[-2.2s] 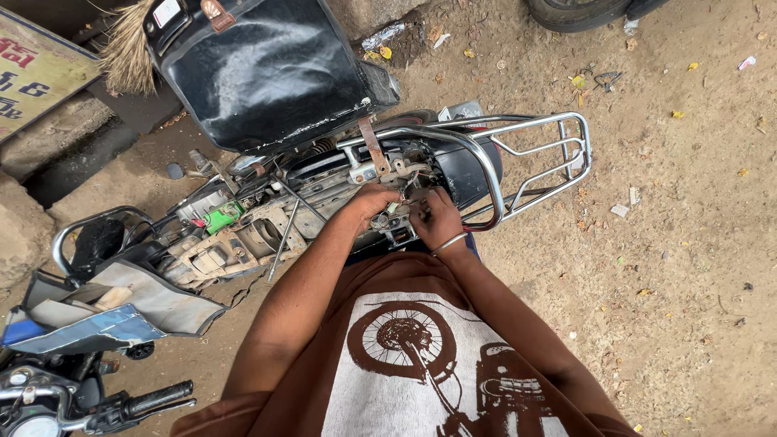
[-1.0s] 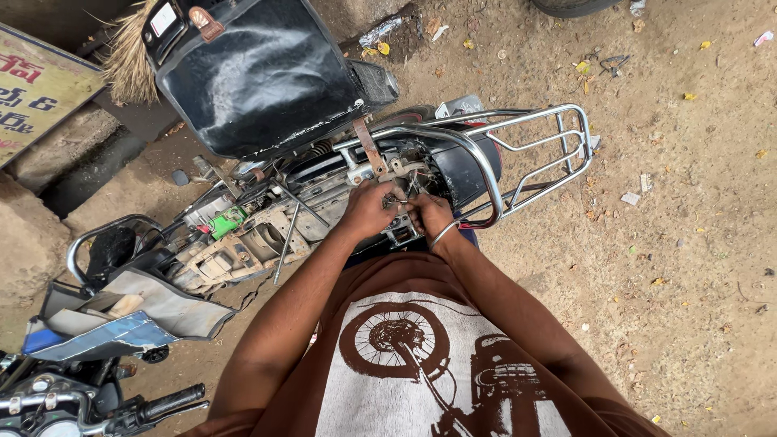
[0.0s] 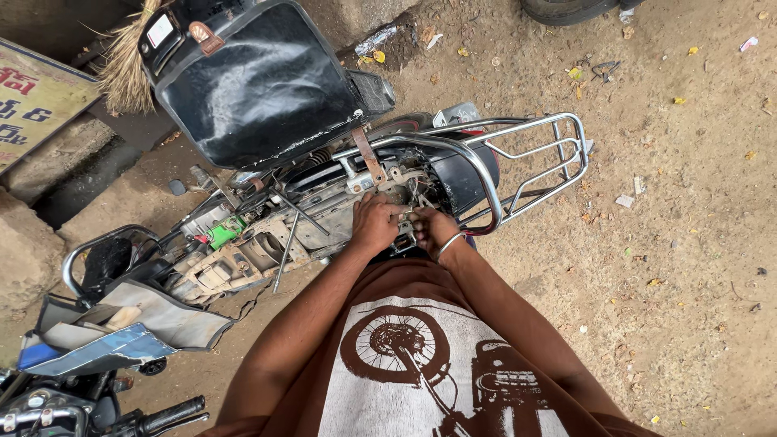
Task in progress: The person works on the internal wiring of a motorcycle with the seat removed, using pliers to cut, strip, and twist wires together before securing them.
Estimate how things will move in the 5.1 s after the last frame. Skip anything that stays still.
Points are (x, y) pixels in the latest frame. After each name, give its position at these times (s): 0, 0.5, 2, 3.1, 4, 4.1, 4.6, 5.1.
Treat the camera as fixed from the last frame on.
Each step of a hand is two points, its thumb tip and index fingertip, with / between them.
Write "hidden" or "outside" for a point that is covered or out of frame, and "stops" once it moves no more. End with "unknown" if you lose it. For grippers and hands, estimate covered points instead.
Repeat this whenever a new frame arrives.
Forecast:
red-handled pliers: hidden hidden (442, 257) (430, 231) (432, 242) (433, 243) (426, 262) (437, 235)
right hand: (420, 211)/(414, 218) (416, 210)/(414, 215) (409, 221)/(414, 216) (431, 238)/(439, 209) (438, 253)/(432, 223) (439, 252)/(433, 223) (424, 264)/(418, 244) (445, 251)/(436, 215)

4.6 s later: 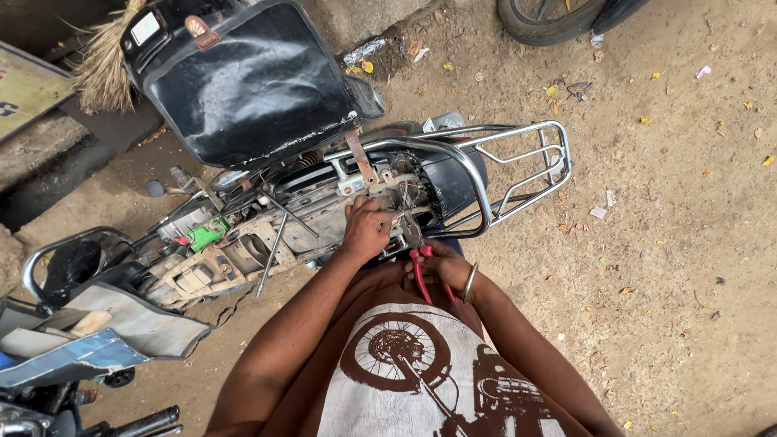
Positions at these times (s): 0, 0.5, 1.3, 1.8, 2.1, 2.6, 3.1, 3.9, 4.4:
red-handled pliers: (421, 257) (432, 230) (431, 226) (427, 257) (433, 216) (429, 223) (425, 230) stops
bundle of thin electrical wires: (403, 209) (402, 203) (403, 201) (402, 213) (401, 199) (397, 204) (399, 206) (388, 214) (388, 214)
left hand: (384, 222)/(395, 216) (389, 218)/(396, 214) (390, 216)/(397, 211) (390, 218)/(396, 212) (401, 209)/(393, 206) (393, 201)/(398, 210) (392, 208)/(393, 218) (380, 253)/(377, 230) (383, 255)/(380, 254)
right hand: (419, 260)/(411, 240) (440, 247)/(431, 211) (438, 248)/(430, 210) (425, 244)/(425, 221) (434, 236)/(441, 197) (402, 212)/(400, 203) (403, 219)/(406, 204) (394, 262)/(396, 253) (393, 270)/(408, 280)

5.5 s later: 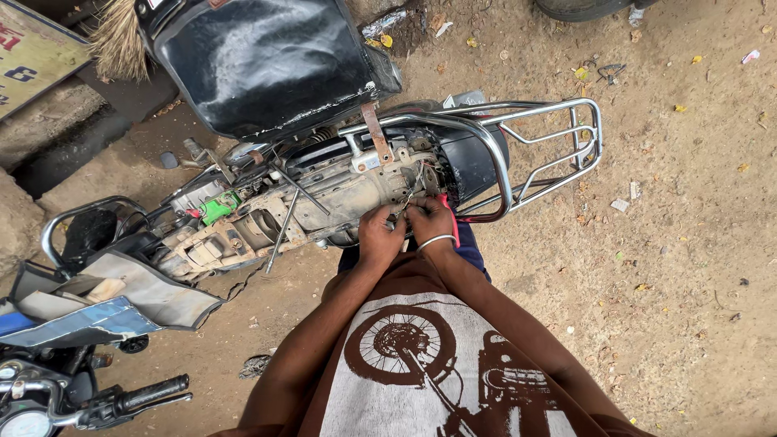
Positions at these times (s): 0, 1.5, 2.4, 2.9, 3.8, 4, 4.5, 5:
bundle of thin electrical wires: (407, 204) (424, 207) stops
left hand: (403, 214)/(400, 207) (426, 207)/(426, 212) (444, 217)/(436, 209) (430, 211)/(422, 209) (426, 203)/(428, 199) (427, 198)/(424, 197) (421, 189)/(428, 194) (423, 209)/(418, 206)
right hand: (411, 208)/(409, 203) (431, 215)/(440, 201) (450, 214)/(449, 226) (450, 222)/(441, 218) (429, 208)/(431, 208) (429, 208)/(432, 208) (425, 213)/(428, 212) (425, 214)/(429, 206)

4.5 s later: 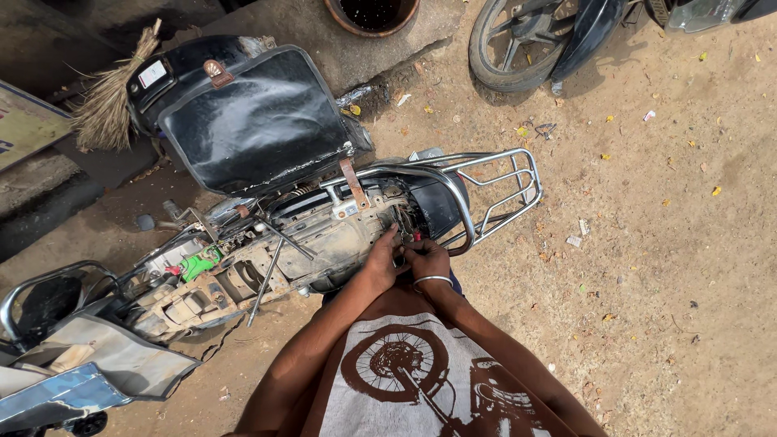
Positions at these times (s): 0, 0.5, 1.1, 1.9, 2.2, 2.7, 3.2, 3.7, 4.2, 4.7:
left hand: (397, 229)/(404, 234) (400, 248)/(396, 246) (395, 241)/(395, 242) (393, 229)/(396, 235) (403, 238)/(399, 244) (388, 233)/(395, 239) (392, 232)/(397, 246) (394, 232)/(397, 244) (409, 267)/(412, 255) (398, 255)/(394, 255)
right hand: (403, 250)/(406, 249) (403, 251)/(406, 244) (402, 248)/(405, 246) (397, 250)/(402, 245) (399, 252)/(404, 249) (397, 249)/(397, 246) (397, 253)/(399, 250) (393, 259)/(397, 250) (407, 276)/(425, 242) (406, 267)/(402, 258)

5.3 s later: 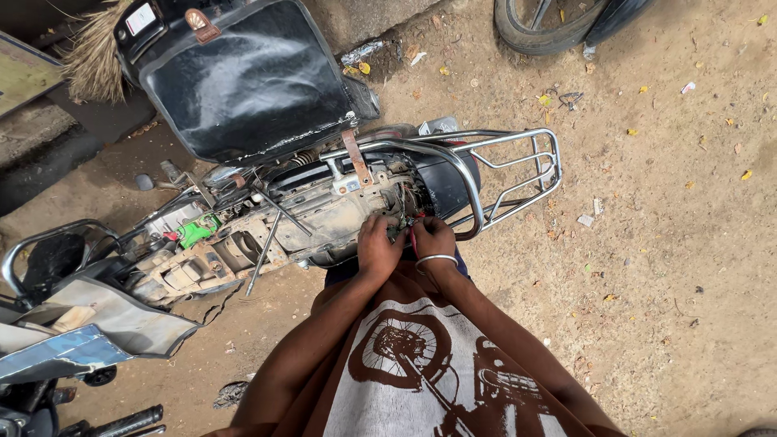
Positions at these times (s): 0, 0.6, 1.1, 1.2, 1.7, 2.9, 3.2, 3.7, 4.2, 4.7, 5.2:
red-handled pliers: (418, 222) (418, 222) (418, 222) (418, 222) (418, 222) (418, 222) (426, 225) (435, 229) (425, 240) stops
bundle of thin electrical wires: (406, 226) (404, 220) (402, 218) (403, 217) (404, 216) (414, 216) (415, 214) (413, 208) (412, 209) (410, 217) (418, 216)
left hand: (399, 231)/(392, 223) (401, 227)/(399, 224) (400, 221)/(398, 225) (400, 221)/(398, 223) (400, 224)/(397, 219) (417, 217)/(414, 218) (416, 215)/(416, 218) (417, 212)/(423, 214) (428, 215)/(418, 215) (401, 206)/(409, 214) (414, 219)/(410, 217)
right hand: (418, 223)/(418, 225) (409, 218)/(407, 219) (410, 217)/(406, 215) (409, 216)/(405, 214) (405, 220)/(403, 219) (418, 224)/(424, 214) (415, 228)/(422, 219) (442, 231)/(432, 242) (429, 263)/(423, 273) (413, 224)/(419, 217) (419, 222)/(428, 219)

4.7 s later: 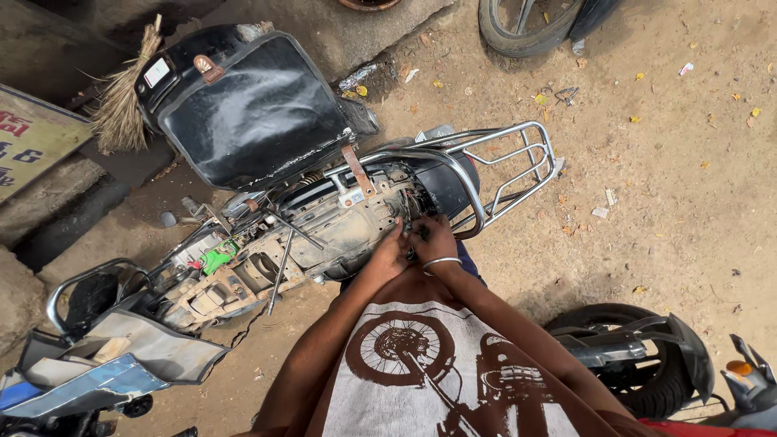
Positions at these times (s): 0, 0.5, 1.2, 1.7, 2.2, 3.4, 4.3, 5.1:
left hand: (398, 218)/(408, 225) (412, 229)/(409, 228) (411, 223)/(397, 218) (414, 221)/(399, 216) (412, 234)/(414, 227) (400, 229)/(401, 230) (402, 231)/(407, 235) (410, 230)/(409, 231)
right hand: (411, 233)/(416, 226) (417, 231)/(426, 228) (419, 228)/(419, 231) (419, 229)/(418, 235) (412, 236)/(414, 238) (404, 239)/(410, 238) (406, 239)/(409, 240) (402, 248)/(406, 245)

